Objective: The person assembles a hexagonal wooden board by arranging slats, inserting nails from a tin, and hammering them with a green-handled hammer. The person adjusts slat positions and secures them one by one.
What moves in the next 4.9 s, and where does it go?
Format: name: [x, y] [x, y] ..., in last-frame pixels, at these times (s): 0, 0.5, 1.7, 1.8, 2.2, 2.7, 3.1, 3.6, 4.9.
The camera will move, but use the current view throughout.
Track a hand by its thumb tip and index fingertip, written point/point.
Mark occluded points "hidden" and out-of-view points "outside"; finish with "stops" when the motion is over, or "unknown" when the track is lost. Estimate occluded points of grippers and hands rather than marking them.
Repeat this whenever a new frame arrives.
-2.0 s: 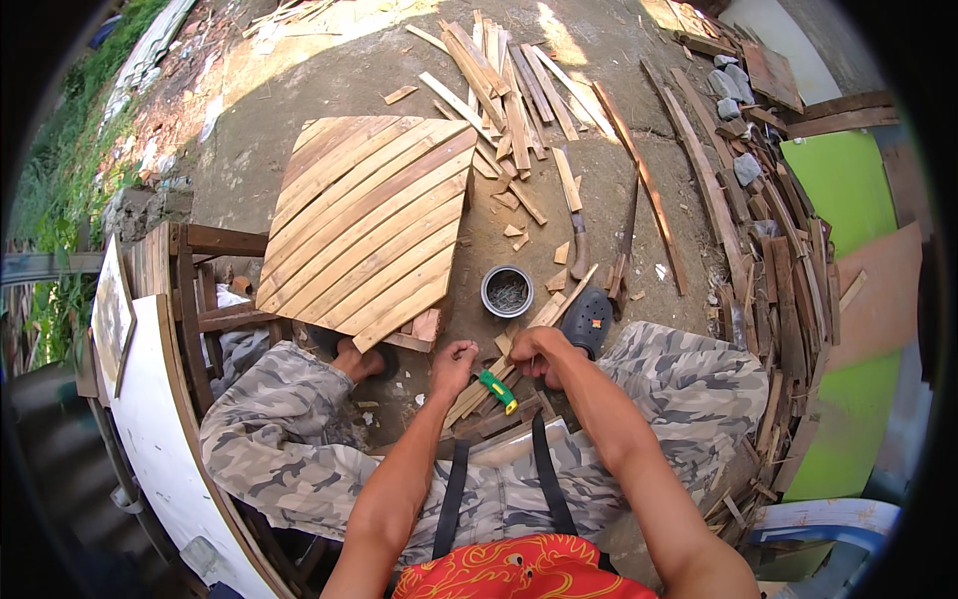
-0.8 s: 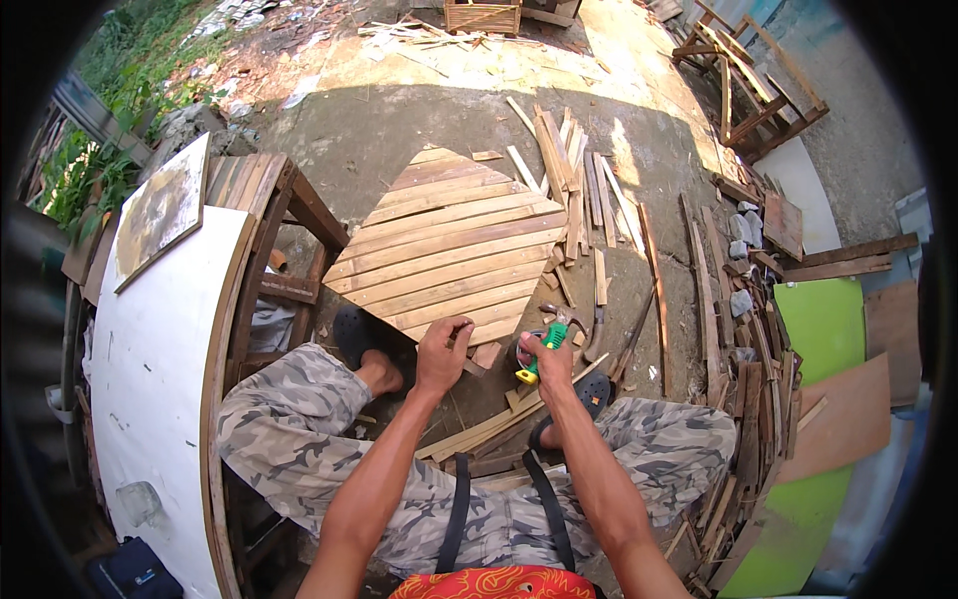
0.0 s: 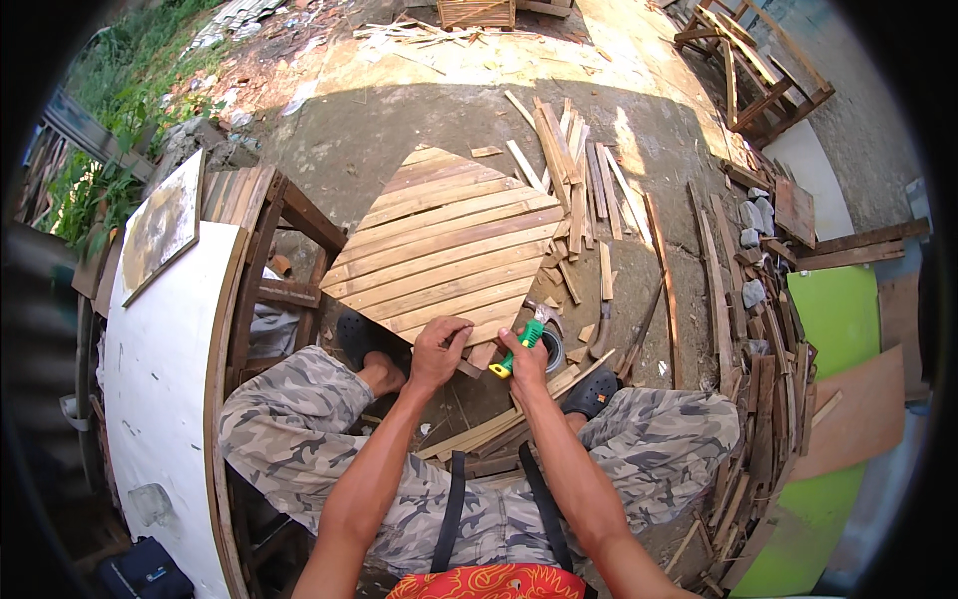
green-handled claw hammer: [528, 335] [527, 333] [528, 334] [535, 338] [539, 340] [525, 354] [517, 366] stops
left hand: [468, 331]/[468, 324] [477, 333]/[478, 327] [477, 332]/[476, 327] [478, 332]/[477, 327] [480, 335]/[480, 329] stops
right hand: [503, 331]/[518, 330] [500, 329]/[513, 330] [501, 330]/[514, 330] [509, 331]/[521, 333] [518, 348]/[535, 339] [507, 363]/[523, 356] [504, 372]/[520, 365] stops

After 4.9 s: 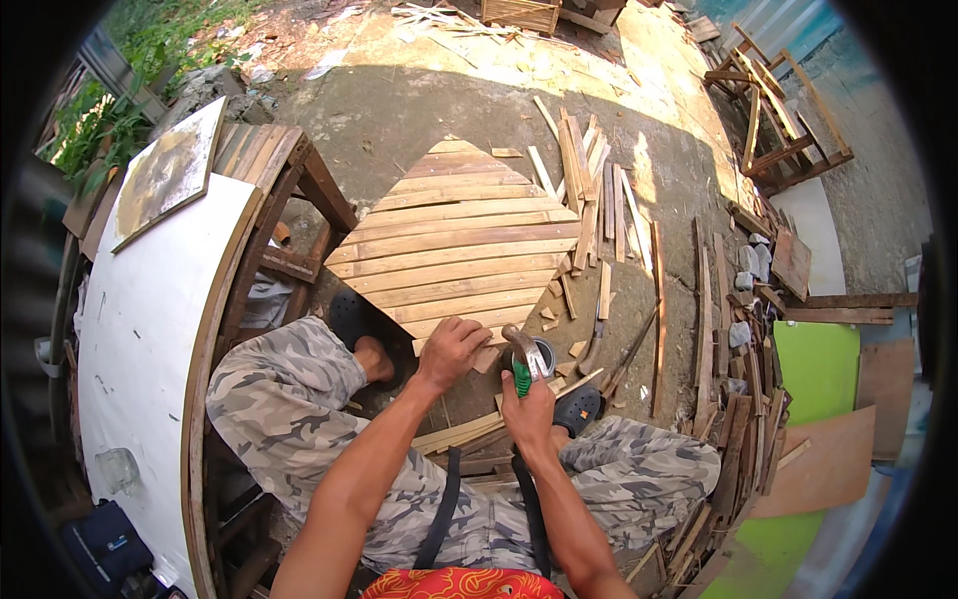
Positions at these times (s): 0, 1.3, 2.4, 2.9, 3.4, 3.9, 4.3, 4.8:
green-handled claw hammer: [522, 370] [535, 393] [538, 391] [510, 374] [509, 375] [516, 368] [518, 371] [538, 373]
left hand: [482, 344]/[489, 334] [468, 295]/[454, 273] stops
right hand: [506, 373]/[519, 372] [512, 390]/[521, 392] [514, 378]/[526, 375] [500, 380]/[511, 387] [502, 386]/[512, 371] [507, 375]/[513, 373] [504, 377]/[517, 375] [515, 379]/[527, 380]

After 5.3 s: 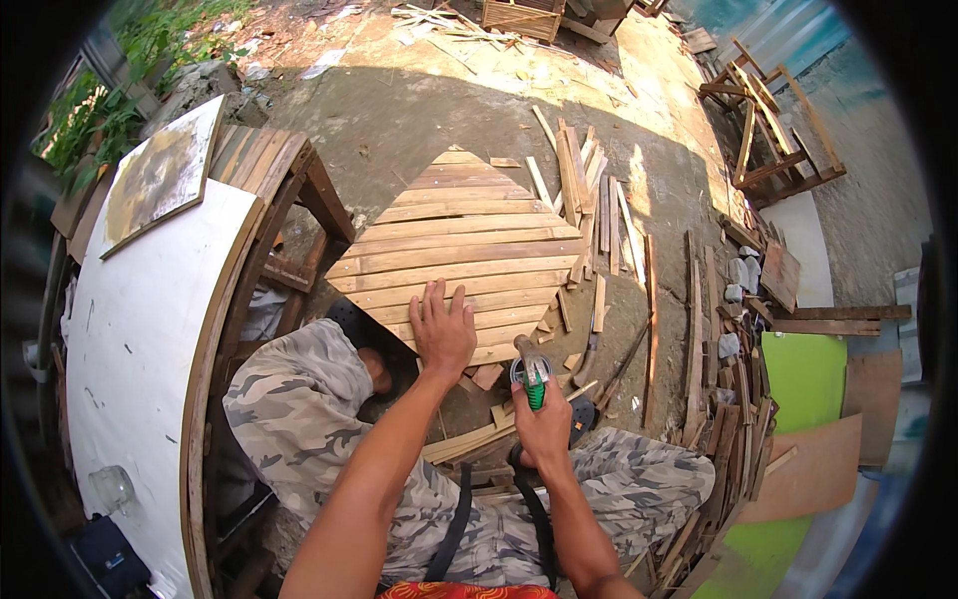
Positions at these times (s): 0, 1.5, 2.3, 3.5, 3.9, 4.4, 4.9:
green-handled claw hammer: [534, 385] [487, 367] [510, 350] [488, 351] [501, 346] [512, 346] [506, 325]
short bamboo slat: [479, 355] [468, 354] [460, 358] hidden [457, 359] [461, 358] [463, 353]
right hand: [518, 386]/[529, 386] [490, 373]/[491, 378] [521, 371]/[516, 360] [514, 366]/[520, 342] [521, 357]/[529, 339] [528, 358]/[537, 339] [496, 355]/[514, 338]

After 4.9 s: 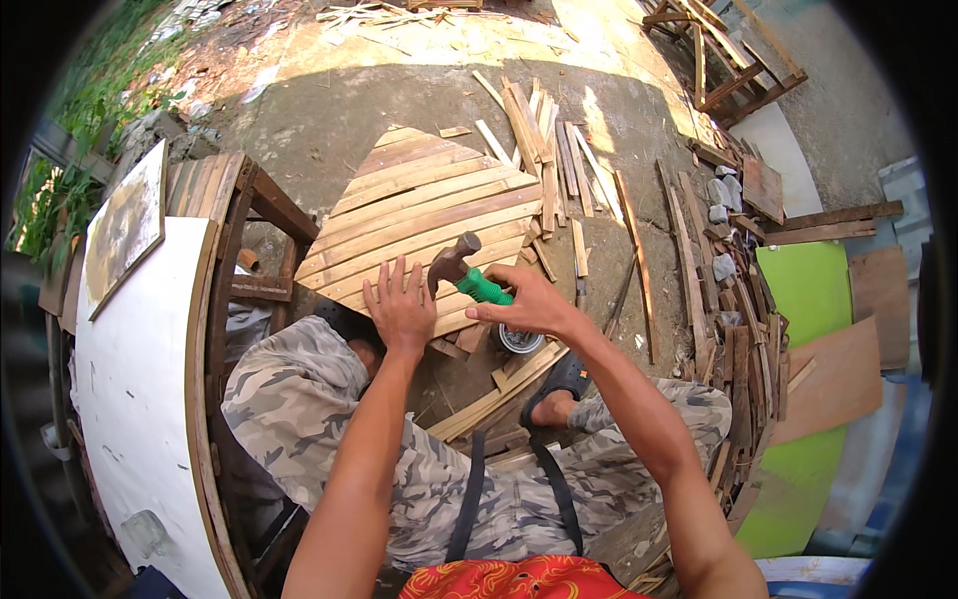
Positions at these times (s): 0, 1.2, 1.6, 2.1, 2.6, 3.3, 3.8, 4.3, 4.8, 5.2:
green-handled claw hammer: [476, 285] [534, 339] [526, 340] [499, 331] [484, 337] [515, 356] [545, 334] [529, 337] [520, 335] [519, 336]
left hand: [426, 288]/[418, 267] [447, 291]/[426, 269] [443, 281]/[427, 265] stops
right hand: [471, 316]/[488, 296] [516, 346]/[526, 323] [510, 351]/[519, 330] [488, 344]/[495, 314] [484, 345]/[488, 317] [495, 363]/[504, 335] [530, 333]/[540, 328] [530, 322]/[527, 325] [523, 321]/[519, 324] [517, 323]/[515, 327]

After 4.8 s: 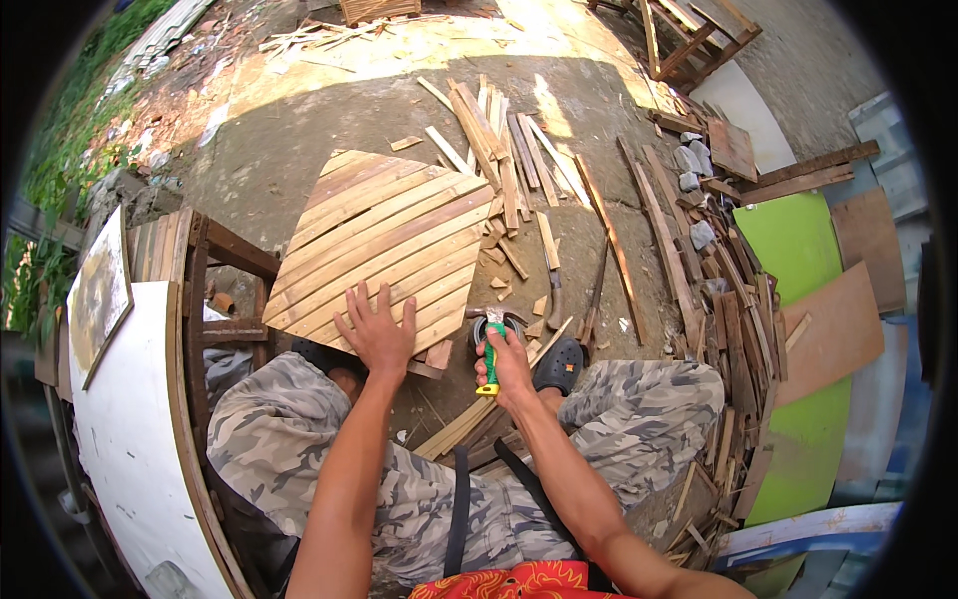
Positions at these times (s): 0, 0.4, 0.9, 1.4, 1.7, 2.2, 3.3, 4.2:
green-handled claw hammer: [493, 341] [491, 343] [493, 342] [500, 348] [486, 357] [496, 347] [495, 349] [465, 345]
left hand: [410, 303]/[383, 287] [410, 303]/[383, 287] [410, 303]/[383, 287] [404, 302]/[385, 287] [403, 302]/[387, 288] [401, 303]/[385, 288] [429, 348]/[427, 336] [430, 347]/[426, 337]
right hand: [493, 327]/[490, 330] [486, 331]/[486, 334] [492, 329]/[490, 332] [485, 348]/[497, 331] [472, 366]/[485, 344] [492, 337]/[492, 341] [482, 348]/[491, 334] [456, 357]/[466, 338]

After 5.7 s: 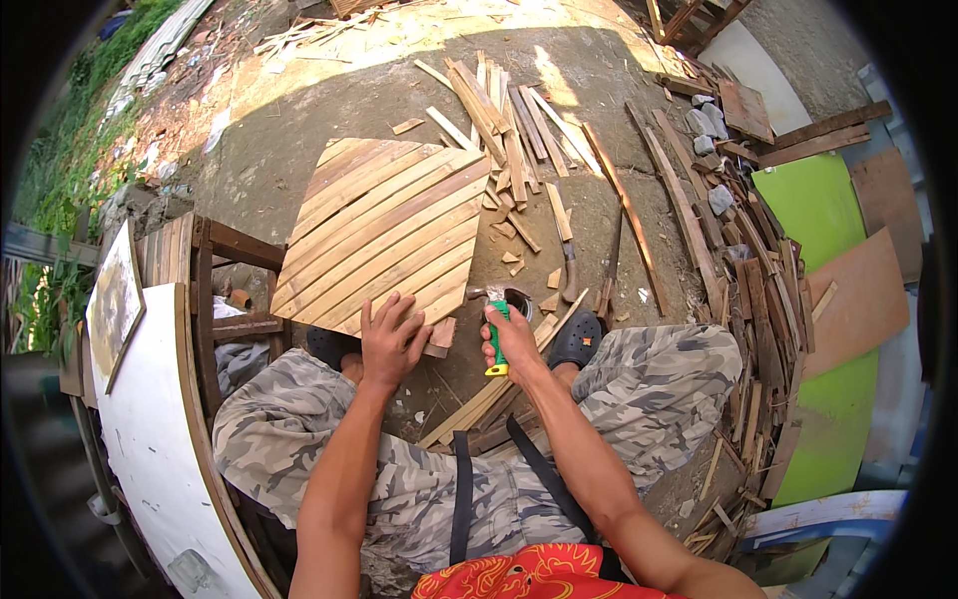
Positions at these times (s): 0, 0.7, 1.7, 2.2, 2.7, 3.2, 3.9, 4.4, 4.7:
green-handled claw hammer: [495, 319] [497, 320] [456, 316] [464, 307] [492, 300] [487, 318] [508, 324] [502, 326] [510, 347]
short bamboo slat: [427, 313] [427, 311] [407, 314] [409, 306] [405, 307] [411, 319] [404, 324] [433, 325] [450, 328]
left hand: [427, 330]/[422, 318] [424, 329]/[419, 315] [393, 336]/[391, 320] [394, 332]/[390, 314] [394, 332]/[387, 321] [408, 339]/[411, 342] [406, 345]/[405, 344] [428, 352]/[419, 339] [439, 356]/[432, 334]
right hand: [488, 306]/[490, 314] [487, 307]/[491, 315] [446, 311]/[448, 307] [452, 303]/[452, 291] [477, 295]/[480, 282] [468, 317]/[475, 305] [492, 325]/[498, 323] [487, 335]/[496, 321] [494, 354]/[504, 341]

